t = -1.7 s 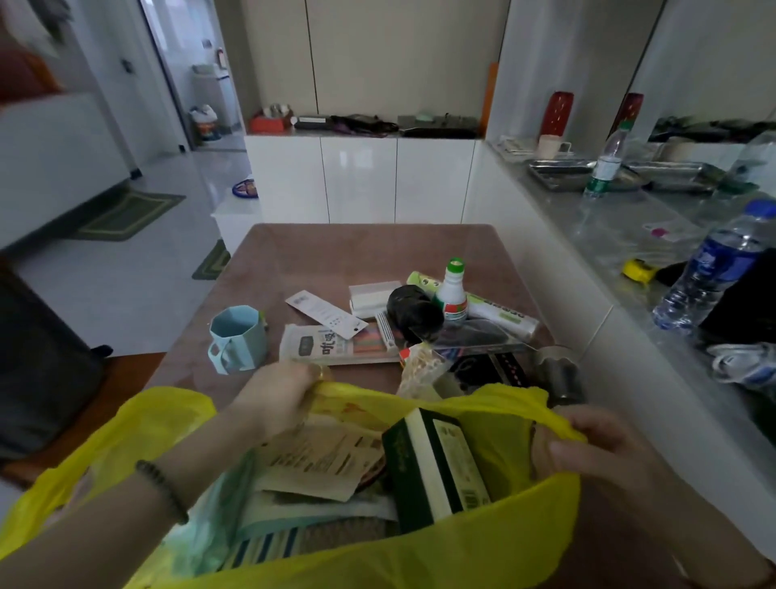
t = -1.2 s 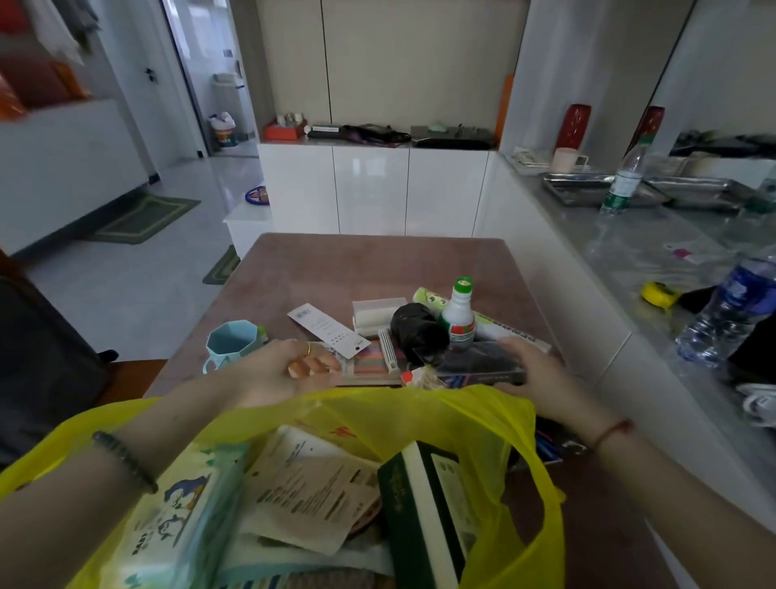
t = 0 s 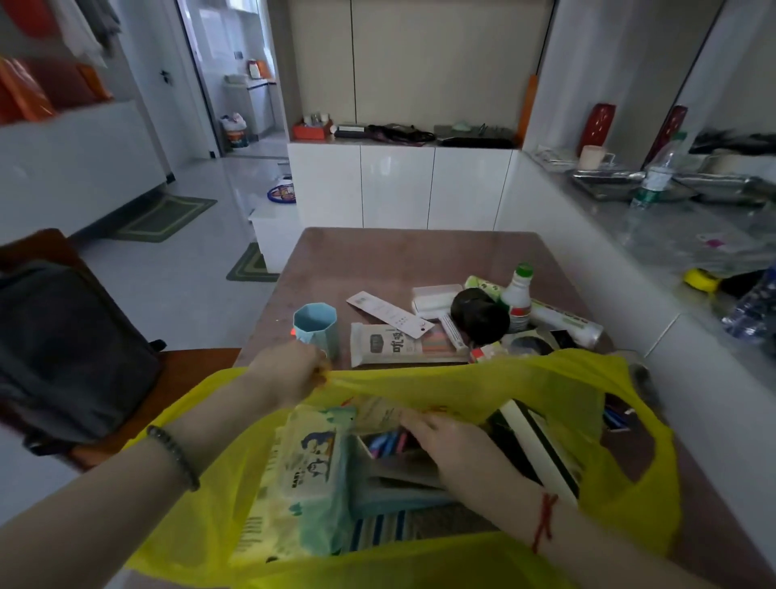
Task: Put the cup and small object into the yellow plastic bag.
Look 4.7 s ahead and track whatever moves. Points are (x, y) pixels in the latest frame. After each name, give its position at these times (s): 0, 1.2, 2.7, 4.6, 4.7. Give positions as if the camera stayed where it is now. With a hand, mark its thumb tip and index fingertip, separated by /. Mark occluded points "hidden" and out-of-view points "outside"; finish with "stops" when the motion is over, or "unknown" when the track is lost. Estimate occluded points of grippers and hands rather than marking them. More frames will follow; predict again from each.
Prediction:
yellow plastic bag: (406, 480) hidden (349, 357) stops
clear pack of dark pens: (400, 452) hidden (389, 433) stops
flat white printed card: (389, 313) (374, 301) (310, 215) hidden hidden
packet of colored straws: (406, 344) (406, 344) (343, 277) (379, 401) (379, 401)
left hand: (326, 373)/(329, 371) (376, 298)/(363, 298) (333, 219)/(354, 234) unknown
right hand: (432, 443)/(392, 403) (387, 321)/(390, 311) (351, 278)/(324, 243) (335, 288)/(343, 263) (325, 305)/(339, 269)

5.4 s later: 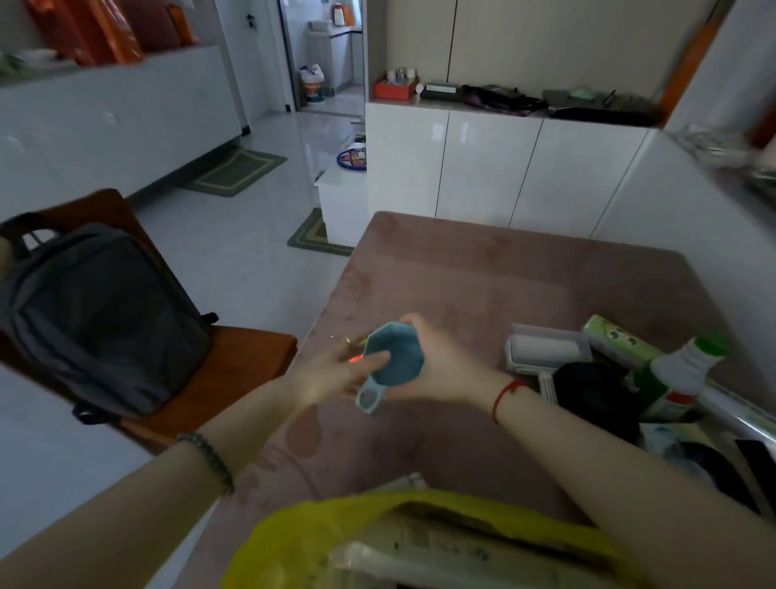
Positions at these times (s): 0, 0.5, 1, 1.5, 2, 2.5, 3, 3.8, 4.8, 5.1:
yellow plastic bag: (424, 546) outside outside (441, 569) stops
light blue octagonal cup: (392, 359) outside outside outside stops
small pale green packet: (403, 483) hidden hidden hidden hidden hidden (373, 398) (347, 379) outside outside
orange, white and green toy: (355, 359) (355, 359) (355, 359) (355, 359) (355, 359) (355, 359) (355, 359) (447, 355) outside outside
left hand: (389, 357)/(386, 334) outside/(310, 530) outside (278, 425)/(290, 436) (337, 433)/(335, 422) (383, 458)/(381, 478) (381, 393)/(378, 394) (341, 372)/(350, 383) outside outside
right hand: (378, 396)/(390, 334) outside/(460, 521) outside (420, 536)/(398, 526) (390, 488)/(381, 444) (352, 490)/(399, 451) (356, 410)/(369, 365) (426, 379)/(449, 326) outside outside

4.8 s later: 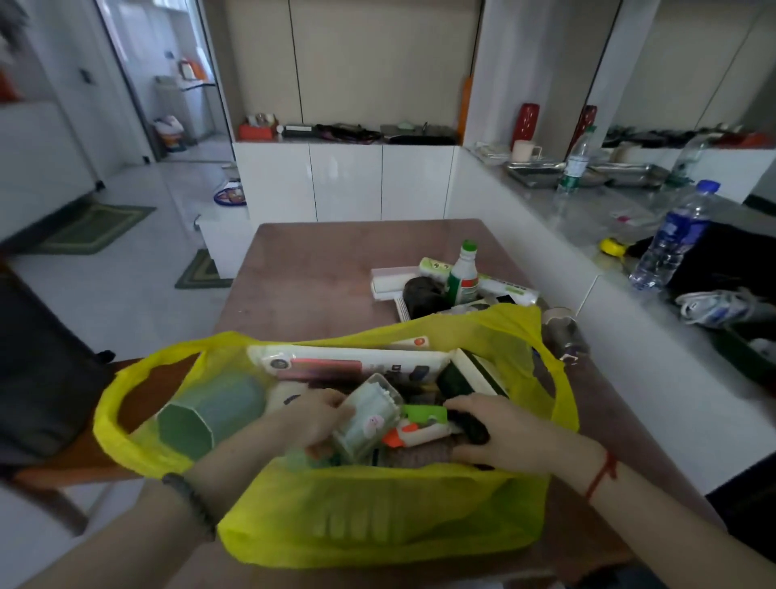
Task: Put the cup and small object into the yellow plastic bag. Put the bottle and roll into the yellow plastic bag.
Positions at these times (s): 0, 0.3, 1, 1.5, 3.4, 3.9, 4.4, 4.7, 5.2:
yellow plastic bag: (358, 449) (358, 449) (358, 449) hidden (354, 425) (358, 364) (342, 336) (348, 337) (359, 330)
black roll of bags: (426, 296) (426, 296) (426, 296) (420, 298) (380, 309) stops
left hand: (355, 402)/(354, 413) (358, 414)/(339, 432) (388, 262)/(382, 262) (418, 279)/(410, 283) unknown
right hand: (440, 447)/(432, 393) (449, 418)/(434, 381) (449, 272)/(454, 251) (426, 311)/(414, 273) (515, 320)/(531, 329) (464, 50)/(457, 52) (470, 145)/(459, 148) (471, 250)/(464, 276) (550, 314)/(545, 315)

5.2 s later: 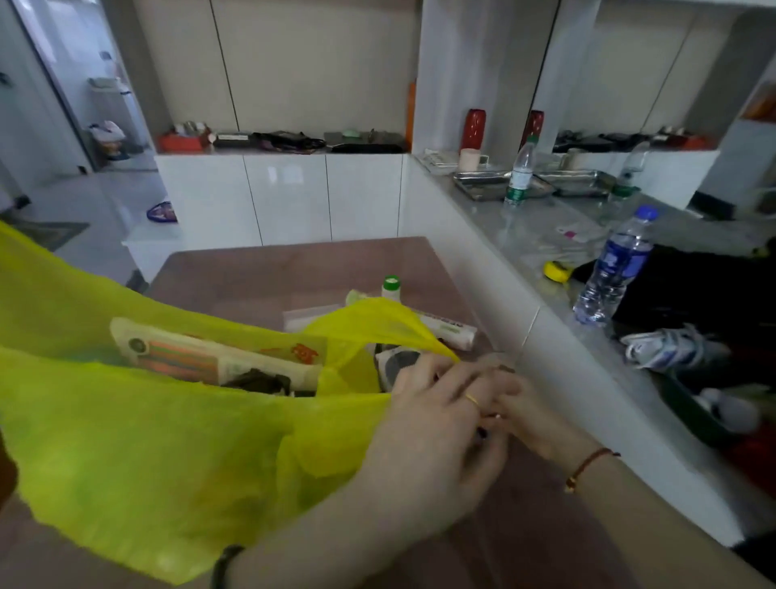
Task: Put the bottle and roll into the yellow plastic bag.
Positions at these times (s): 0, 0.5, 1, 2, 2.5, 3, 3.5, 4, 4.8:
yellow plastic bag: (194, 425) (194, 425) (194, 425) (194, 425) (194, 425) (194, 425) (194, 425) (194, 425) (217, 445)
black pad in clear wrapper: (400, 367) (400, 367) (456, 371) (426, 414) (509, 235) (125, 295) (108, 367) (40, 435) (134, 395)
yellow and white wet wipes pack: hidden (466, 328) (466, 328) (443, 343) (346, 267) (35, 25) (195, 352) (205, 329) (210, 355)
left hand: (501, 430)/(520, 393) (472, 380)/(460, 358) (460, 395)/(431, 366) (436, 395)/(432, 381) (512, 242)/(512, 232) (125, 276)/(137, 266) (106, 347)/(89, 351) (55, 421)/(22, 429) (116, 404)/(103, 445)
right hand: (469, 384)/(462, 386) (436, 403)/(447, 365) (467, 378)/(473, 383) (422, 374)/(434, 359) unknown

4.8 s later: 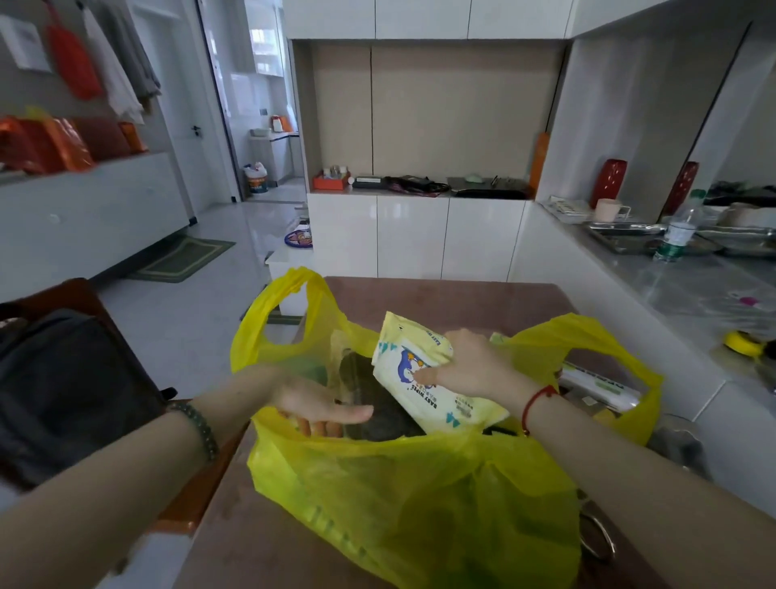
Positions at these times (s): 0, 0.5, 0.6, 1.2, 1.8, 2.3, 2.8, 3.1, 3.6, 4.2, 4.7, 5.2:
yellow plastic bag: (424, 461) (415, 449) (415, 453) (430, 444) stops
yellow and white wet wipes pack: (427, 379) (355, 393) (362, 397) (376, 399) stops
pale green mug with gold handle: (578, 479) (578, 479) (578, 479) (578, 479) (607, 485) (631, 489) (636, 362) (376, 267) (433, 415) (332, 354) (328, 360) (309, 369)
grey patterned glass mug: (679, 447) (679, 447) (679, 447) (679, 447) (679, 447) (679, 447) (679, 422) (685, 233) (446, 343) (457, 425) (476, 431) (476, 431)
left hand: (375, 409)/(343, 440) (291, 419)/(291, 409) (291, 424)/(294, 406) (651, 458)/(660, 431) unknown
right hand: (410, 375)/(431, 364) (355, 411)/(376, 399) (370, 410)/(394, 409) (661, 340)/(663, 329) unknown

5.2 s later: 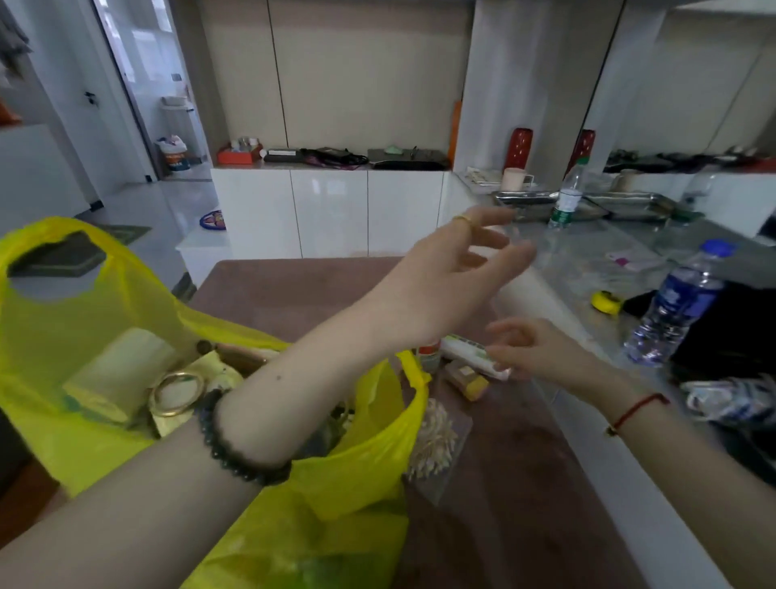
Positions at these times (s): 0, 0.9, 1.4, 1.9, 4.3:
clear bag of cotton swabs: (434, 443) (464, 426) (368, 416) (230, 401) (227, 441)
multicolored puzzle cube: hidden (394, 415) (410, 382) (425, 350) (294, 364)
left hand: (528, 236)/(518, 207) (482, 460)/(445, 414) unknown
right hand: (484, 350)/(481, 335) (454, 430)/(452, 426) unknown

